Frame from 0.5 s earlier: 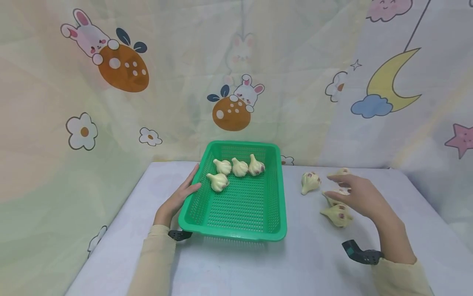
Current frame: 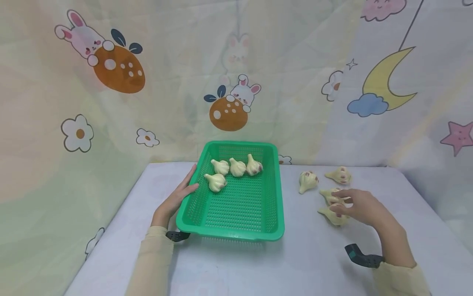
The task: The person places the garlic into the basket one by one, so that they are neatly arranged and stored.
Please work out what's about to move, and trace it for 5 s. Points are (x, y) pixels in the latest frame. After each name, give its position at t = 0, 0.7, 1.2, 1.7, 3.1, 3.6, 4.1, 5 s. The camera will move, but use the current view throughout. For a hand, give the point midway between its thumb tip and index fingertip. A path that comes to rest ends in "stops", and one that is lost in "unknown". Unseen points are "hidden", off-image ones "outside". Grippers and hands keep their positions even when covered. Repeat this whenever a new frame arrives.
white garlic bulb with purple marks: (336, 216) (332, 219) (329, 219) (324, 217) (311, 206) (305, 203) (303, 200) (304, 194)
right hand: (334, 204) (335, 216) (330, 220) (327, 220) (314, 211) (310, 205) (309, 203) (310, 197)

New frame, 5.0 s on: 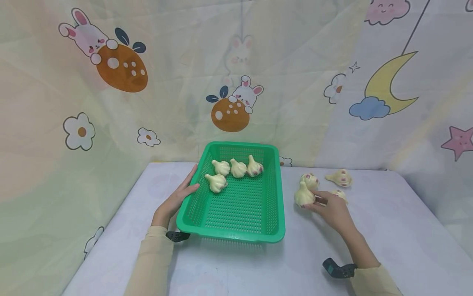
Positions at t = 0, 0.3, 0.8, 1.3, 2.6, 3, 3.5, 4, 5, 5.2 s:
white garlic bulb with purple marks: (305, 196) (302, 194) (301, 191) (300, 187) (255, 160) (239, 163) (237, 169) (237, 178) stops
right hand: (311, 200) (309, 197) (307, 194) (307, 191) (260, 160) (244, 161) (241, 170) (241, 180) (243, 185) (243, 185)

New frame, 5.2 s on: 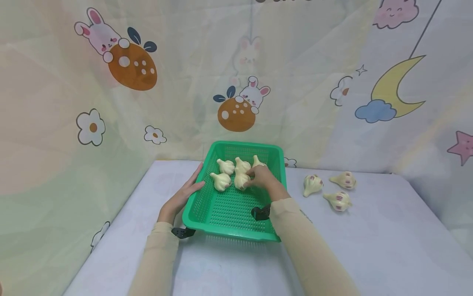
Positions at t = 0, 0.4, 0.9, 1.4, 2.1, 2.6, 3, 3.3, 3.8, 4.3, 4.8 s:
right hand: (248, 185) (245, 183) (245, 182) (244, 182) (244, 182) (241, 164) (255, 159) (284, 162) (320, 175) (332, 188) (334, 198)

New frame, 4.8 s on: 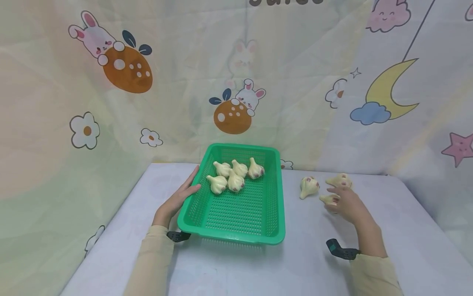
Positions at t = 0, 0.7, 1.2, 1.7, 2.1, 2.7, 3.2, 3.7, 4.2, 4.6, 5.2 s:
white garlic bulb with purple marks: (332, 202) (331, 201) (331, 200) (333, 199) (334, 198) (334, 197) (334, 196) (333, 193) (331, 189) (329, 186) (325, 184)
right hand: (330, 200) (333, 202) (335, 203) (337, 202) (338, 200) (337, 200) (338, 197) (335, 194) (333, 191) (331, 188) (328, 186)

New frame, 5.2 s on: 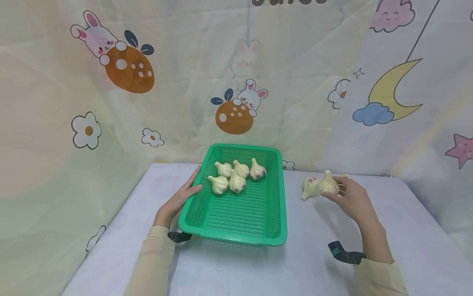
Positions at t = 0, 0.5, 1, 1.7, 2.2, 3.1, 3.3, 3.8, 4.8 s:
white garlic bulb with purple marks: (327, 185) (326, 184) (320, 183) (308, 181) (294, 178) (256, 162) (252, 162) (251, 168) (253, 176)
right hand: (330, 187) (329, 186) (324, 185) (314, 184) (299, 179) (260, 163) (255, 163) (255, 167) (255, 176)

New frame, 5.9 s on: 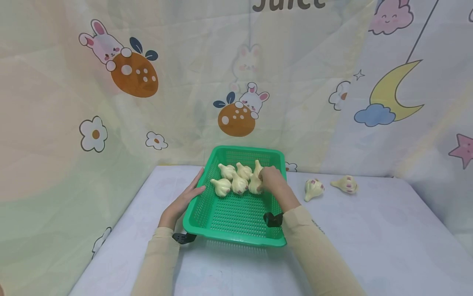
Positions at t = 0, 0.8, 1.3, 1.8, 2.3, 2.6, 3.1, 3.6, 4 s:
right hand: (263, 188) (263, 186) (264, 186) (263, 187) (257, 176) (259, 161) (287, 165) (302, 181) (308, 186)

